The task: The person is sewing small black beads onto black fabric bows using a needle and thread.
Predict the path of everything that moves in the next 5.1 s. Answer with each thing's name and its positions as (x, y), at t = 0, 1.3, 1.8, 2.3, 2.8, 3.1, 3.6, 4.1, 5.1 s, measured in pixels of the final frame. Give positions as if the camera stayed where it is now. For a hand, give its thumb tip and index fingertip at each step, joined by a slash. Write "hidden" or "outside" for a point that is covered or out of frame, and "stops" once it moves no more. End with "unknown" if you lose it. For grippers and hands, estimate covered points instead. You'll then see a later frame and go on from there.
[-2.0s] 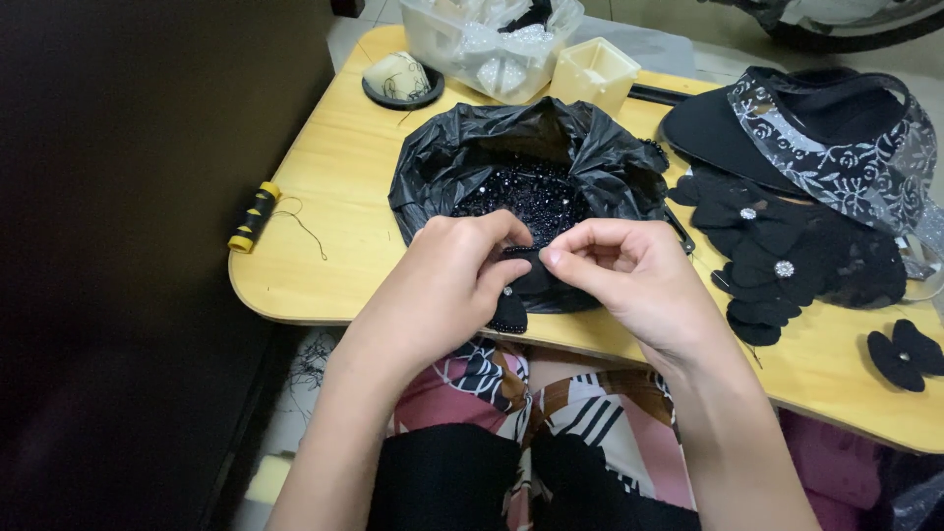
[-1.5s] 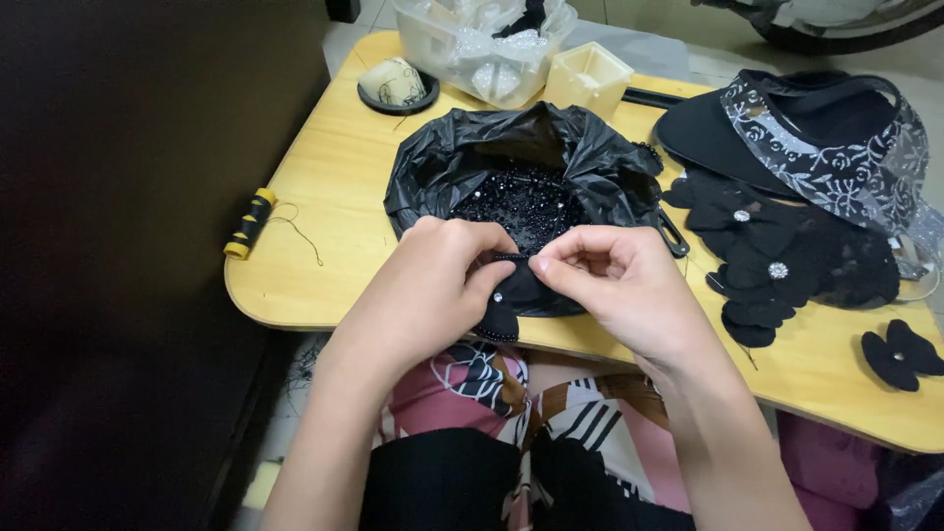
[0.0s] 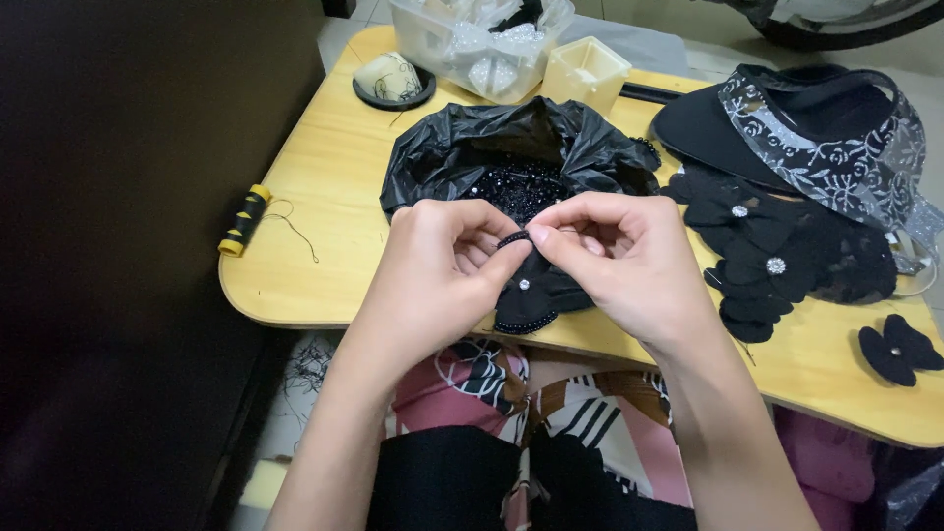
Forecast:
black fabric bow with beaded edge: (524, 286) (526, 284) (495, 272) (371, 257) (302, 227) (325, 228) (456, 237) (466, 244) (479, 247)
sewing needle with black thread: (525, 230) hidden hidden hidden hidden hidden hidden (480, 205) (486, 216)
left hand: (521, 253)/(517, 257) (524, 243)/(526, 241) (494, 238)/(501, 232) (359, 221)/(359, 204) (264, 193)/(258, 180) (292, 193)/(287, 177) (434, 202)/(434, 193) (443, 212)/(441, 201) (462, 216)/(463, 205)
right hand: (542, 238)/(533, 236) (549, 243)/(549, 225) (556, 234)/(554, 231) (609, 215)/(612, 222) (686, 193)/(682, 196) (768, 150)/(740, 152) (514, 221)/(498, 214) (498, 234)/(491, 240) (504, 238)/(504, 250)

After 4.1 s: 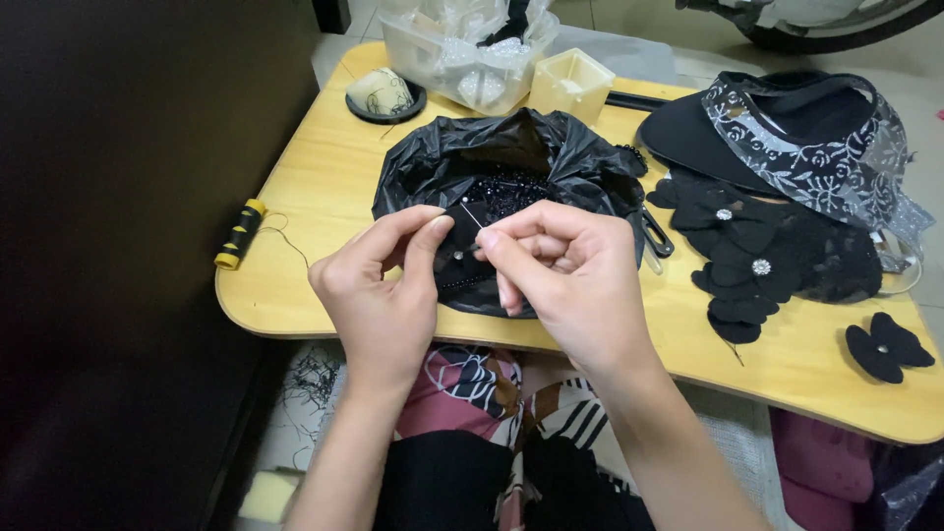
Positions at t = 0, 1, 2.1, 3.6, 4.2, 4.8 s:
black fabric bow with beaded edge: (459, 255) (472, 258) (473, 252) (469, 274) (515, 259) (497, 260)
left hand: (436, 225)/(434, 214) (454, 228)/(454, 218) (459, 225)/(459, 214) (462, 244)/(468, 228) (506, 237)/(512, 226) (479, 229)/(483, 219)
right hand: (490, 245)/(483, 250) (496, 249)/(496, 260) (488, 257)/(476, 238) (738, 154)/(687, 169) (524, 274)/(533, 237) (543, 254)/(547, 259)

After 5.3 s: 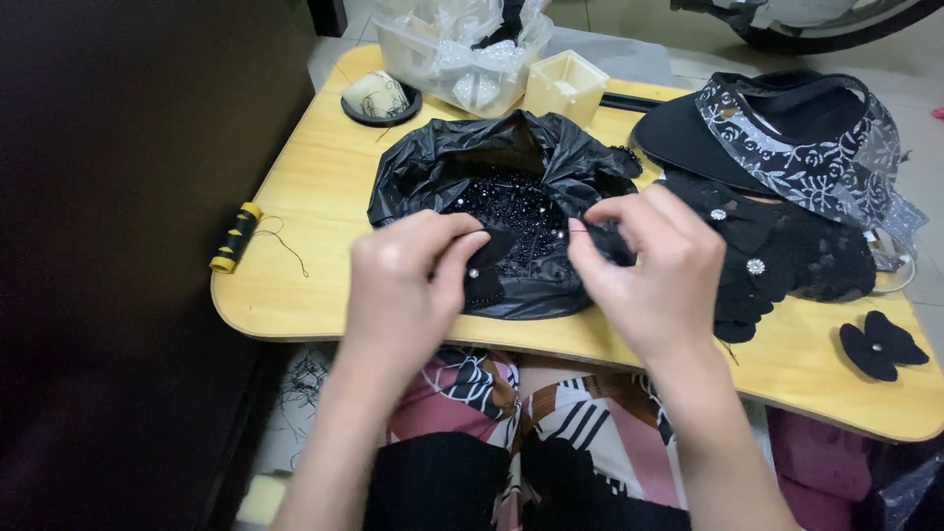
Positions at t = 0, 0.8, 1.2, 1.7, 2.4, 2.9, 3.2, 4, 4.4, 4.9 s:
black fabric bow with beaded edge: (479, 271) (428, 309) (479, 328) (463, 322) (480, 270) (471, 270) (414, 249) (273, 238) (331, 238) (435, 265)
sewing needle with black thread: hidden hidden hidden hidden (498, 236) hidden hidden hidden hidden (459, 230)
left hand: (472, 238)/(475, 232) (435, 269)/(443, 257) (483, 292)/(501, 275) (477, 285)/(487, 285) (480, 244)/(483, 244) (465, 237)/(476, 242) (398, 210)/(420, 215) (246, 200)/(264, 208) (313, 199)/(332, 213) (456, 244)/(459, 250)
right hand: (584, 227)/(594, 221) (639, 251)/(635, 196) (488, 283)/(479, 281) (503, 284)/(508, 303) (508, 259)/(505, 266) (495, 262)/(496, 271) (520, 251)/(514, 258) (680, 195)/(680, 203) (727, 171)/(699, 197) (533, 232)/(527, 232)

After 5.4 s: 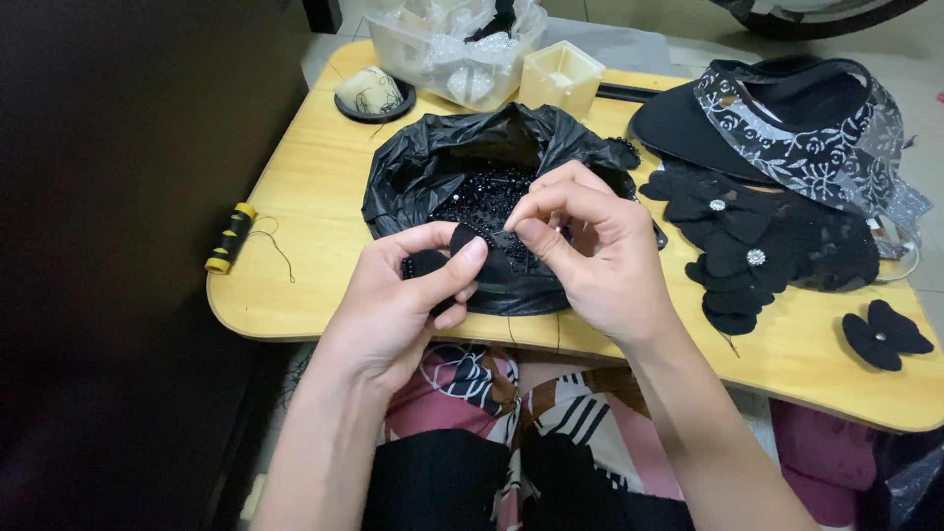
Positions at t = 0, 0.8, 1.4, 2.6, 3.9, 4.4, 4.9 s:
black fabric bow with beaded edge: (441, 264) (447, 265) (443, 263) (284, 277) (432, 283) (436, 287) (426, 267)
sewing needle with black thread: (501, 232) (500, 242) hidden hidden (469, 249) (475, 262) (459, 264)
left hand: (480, 252)/(479, 250) (485, 250)/(484, 250) (481, 245)/(480, 249) (304, 271)/(309, 267) (444, 264)/(456, 258) (453, 272)/(461, 258) (440, 233)/(452, 238)
right hand: (518, 228)/(513, 232) (512, 236)/(511, 240) (494, 260)/(489, 224) (771, 142)/(741, 142) (492, 238)/(484, 241) (498, 251)/(486, 251) (492, 240)/(473, 215)

